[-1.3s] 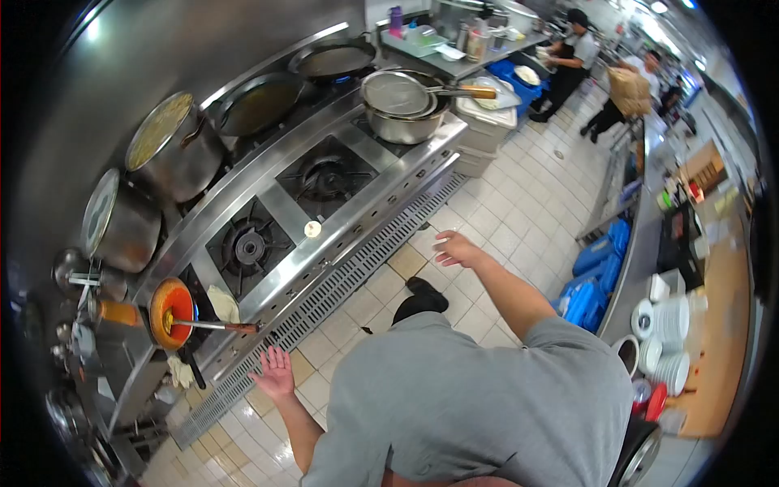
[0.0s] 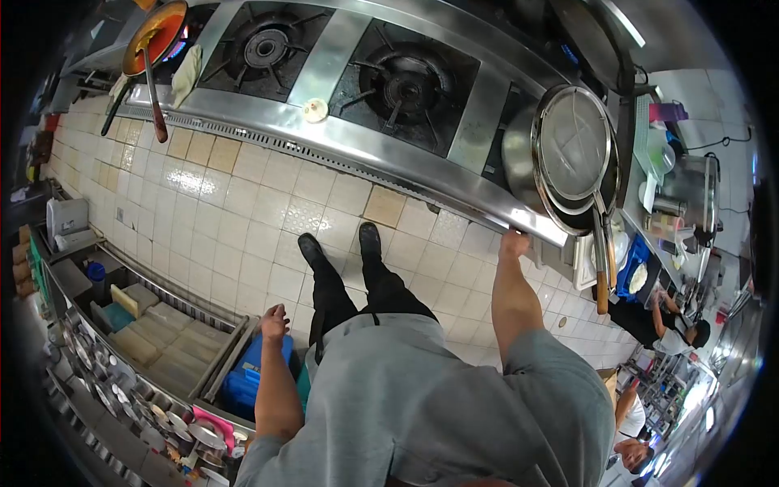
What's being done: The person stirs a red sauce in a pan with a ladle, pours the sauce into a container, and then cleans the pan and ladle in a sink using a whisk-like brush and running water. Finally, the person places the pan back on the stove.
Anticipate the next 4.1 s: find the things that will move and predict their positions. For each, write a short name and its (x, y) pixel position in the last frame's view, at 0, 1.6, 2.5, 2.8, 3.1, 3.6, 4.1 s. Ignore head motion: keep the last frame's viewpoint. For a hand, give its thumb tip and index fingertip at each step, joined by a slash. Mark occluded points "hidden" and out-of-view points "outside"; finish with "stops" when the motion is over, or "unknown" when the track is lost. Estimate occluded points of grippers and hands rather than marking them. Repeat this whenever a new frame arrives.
metal ladle with wooden handle: (151, 83) (151, 83) (151, 65) (151, 54) (145, 45) (109, 75) (111, 55)
left hand: (279, 302)/(279, 304) (215, 271)/(215, 269) (150, 227)/(157, 239) (144, 216)/(149, 226) (115, 179)/(121, 182) (111, 153)/(120, 157) (112, 100)/(113, 106)
right hand: (515, 221)/(519, 225) (238, 160)/(233, 147) (153, 86)/(159, 87) (150, 77)/(155, 70) (141, 72)/(149, 64) (108, 75)/(108, 81) (102, 87)/(110, 76)

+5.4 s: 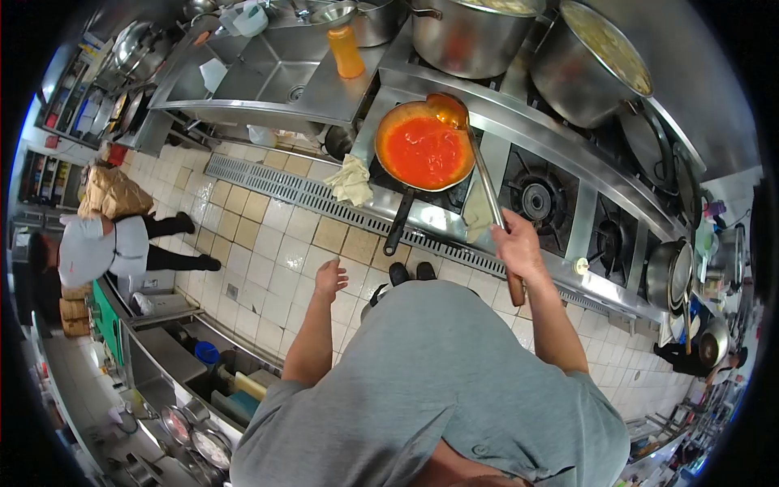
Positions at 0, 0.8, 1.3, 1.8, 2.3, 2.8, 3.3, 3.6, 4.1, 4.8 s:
metal ladle with wooden handle: (487, 185) (433, 188) (477, 202) (481, 147) (494, 198) (422, 204) (474, 180) (447, 201) (466, 200) (463, 190)
left hand: (337, 256)/(341, 258) (291, 270)/(295, 274) (300, 258)/(302, 262) (302, 282)/(304, 285) (306, 281)/(308, 286) (396, 223)/(395, 210) (366, 224)/(372, 221) (394, 232)/(394, 220) stops
right hand: (493, 225)/(490, 221) (451, 235)/(456, 217) (520, 250)/(516, 222) (509, 177)/(504, 160) (511, 231)/(509, 231) (442, 212)/(427, 216) (484, 224)/(488, 203) (454, 223)/(448, 224) (476, 238)/(468, 232) (467, 224)/(468, 208)

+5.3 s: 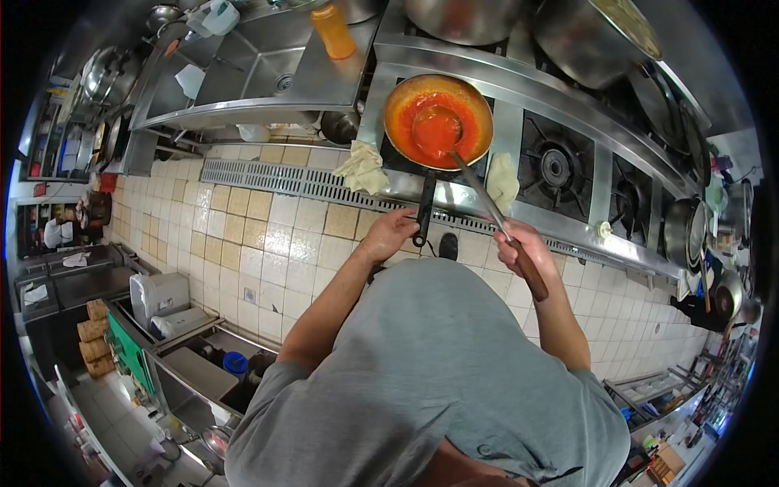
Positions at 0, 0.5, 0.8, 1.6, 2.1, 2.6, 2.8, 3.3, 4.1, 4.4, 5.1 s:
metal ladle with wooden handle: (483, 197) (486, 185) (482, 186) (479, 179) (473, 179) (473, 179) (473, 179) (473, 179) (473, 179) (472, 176) (506, 163)
crumpled pale yellow cloth: (363, 168) (371, 141) (385, 84) (396, 183) (395, 178) (366, 158) (370, 161) (364, 170) stops
folded pale yellow cloth: (502, 183) (502, 183) (502, 183) (502, 183) (502, 175) (461, 189) (486, 198) (534, 197) (512, 183) (510, 193) (510, 193)
left hand: (416, 225)/(414, 209) (367, 158)/(369, 136) (373, 90)/(384, 80) (399, 208)/(403, 187) (398, 200)/(398, 181) (372, 181)/(372, 160) (378, 185)/(378, 162) (347, 210)/(326, 190) (337, 274)/(328, 273) (334, 220)/(329, 220) (324, 282)/(323, 289)
right hand: (509, 220)/(490, 218) (507, 238)/(499, 226) (496, 243)/(494, 227) (493, 212)/(485, 203) (502, 197)/(497, 193) (471, 217)/(467, 195) (495, 222)/(485, 207) (537, 217)/(534, 201) (511, 210)/(509, 189) (493, 212)/(478, 208) (514, 224)/(511, 210)

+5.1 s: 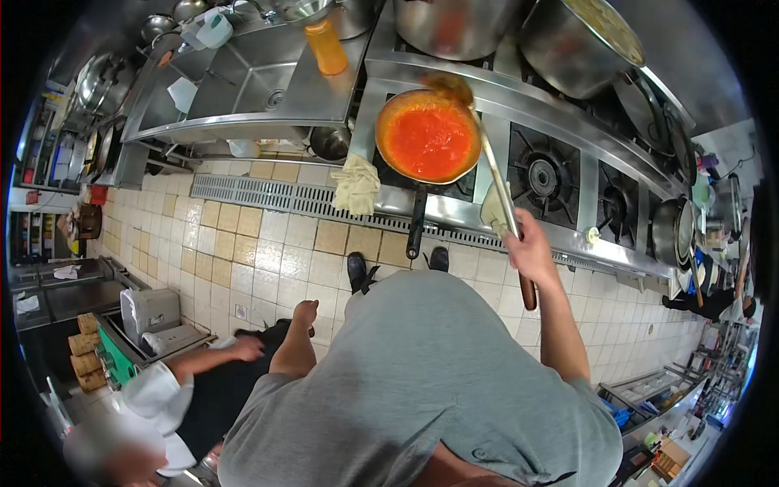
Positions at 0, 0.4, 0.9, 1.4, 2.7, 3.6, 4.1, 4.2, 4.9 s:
metal ladle with wooden handle: (495, 174) (460, 197) (497, 186) (475, 170) (474, 195) (505, 164) (423, 197) (409, 192) (374, 169)
left hand: (318, 297)/(316, 305) (333, 261)/(328, 258) (326, 290)/(323, 293) (333, 263)/(328, 260) (422, 214)/(426, 218) (410, 216)/(419, 222) (240, 281)/(244, 281) (218, 255)/(223, 256) (157, 136)/(158, 136)
right hand: (505, 233)/(502, 220) (473, 213)/(464, 212) (504, 240)/(498, 222) (489, 209)/(490, 196) (478, 227)/(474, 224) (517, 231)/(514, 199) (418, 226)/(416, 224) (414, 200)/(405, 196) (368, 186)/(368, 189)

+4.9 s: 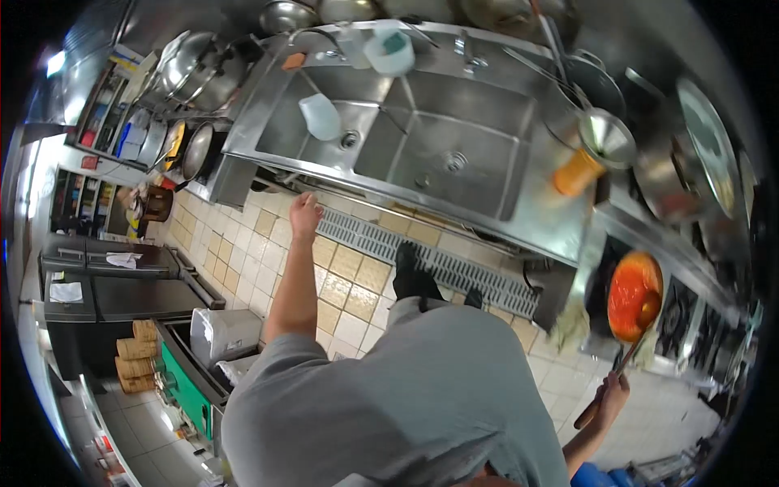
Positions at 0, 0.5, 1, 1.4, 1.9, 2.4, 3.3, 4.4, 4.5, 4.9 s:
metal ladle with wooden handle: (626, 359) (627, 307) (608, 313) (618, 311) (624, 346) (621, 345) (621, 351) (612, 355) (610, 339) (623, 347)
translucent white plastic jug: (320, 117) (323, 113) (319, 120) (314, 82) (500, 2) (671, 69) (671, 68) (451, 105) (436, 139) (417, 172)
left hand: (314, 191)/(313, 189) (319, 107)/(321, 112) (311, 106)/(311, 110) (293, 66)/(291, 71) outside (696, 49)/(692, 46) (704, 82)/(702, 69) (450, 83)/(444, 80) (437, 120)/(432, 117) (416, 167)/(408, 154)
right hand: (615, 369)/(612, 369) (621, 315)/(617, 314) (614, 307)/(607, 307) (616, 325)/(611, 319) (606, 356)/(602, 356) (611, 364)/(607, 354) (611, 367)/(609, 358) (597, 362)/(598, 360) (599, 352)/(594, 349) (614, 366)/(611, 359)

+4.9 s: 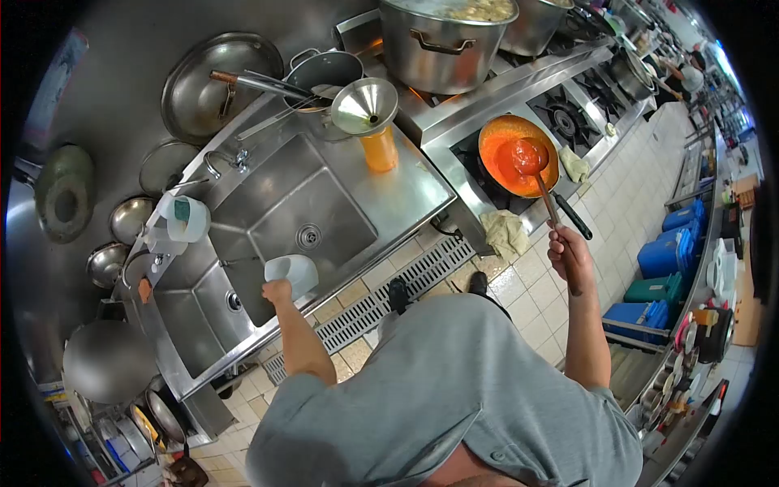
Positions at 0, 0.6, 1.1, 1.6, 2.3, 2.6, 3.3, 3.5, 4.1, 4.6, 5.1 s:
frying pan with black handle: (519, 156) (519, 156) (519, 156) (516, 157) (530, 180) (534, 215) (407, 289) (355, 279) (289, 178) (271, 166) (262, 166)
metal ladle with wooden handle: (549, 205) (594, 189) (583, 198) (612, 187) (612, 219) (625, 233) (554, 296) (530, 301) (539, 208) (510, 159) (506, 168)
orange squeeze bottle with funnel: (379, 146) (379, 151) (395, 164) stops
left hand: (288, 273)/(273, 271) (406, 137)/(379, 128) (421, 168)/(404, 165) (575, 207)/(581, 212) (577, 243)/(574, 248) (587, 281)/(584, 287) (492, 356)/(491, 365) (447, 365)/(448, 376) (362, 297)/(362, 315) (333, 269)/(331, 282) (326, 274)/(327, 291)
right hand: (559, 223)/(551, 222) (609, 226)/(603, 216) (601, 210)/(590, 212) (624, 215)/(615, 210) (624, 224)/(618, 228) (640, 248)/(635, 249) (585, 286)/(566, 298) (574, 291)/(544, 305) (600, 193)/(544, 226) (567, 166)/(533, 179) (545, 188)/(520, 189)

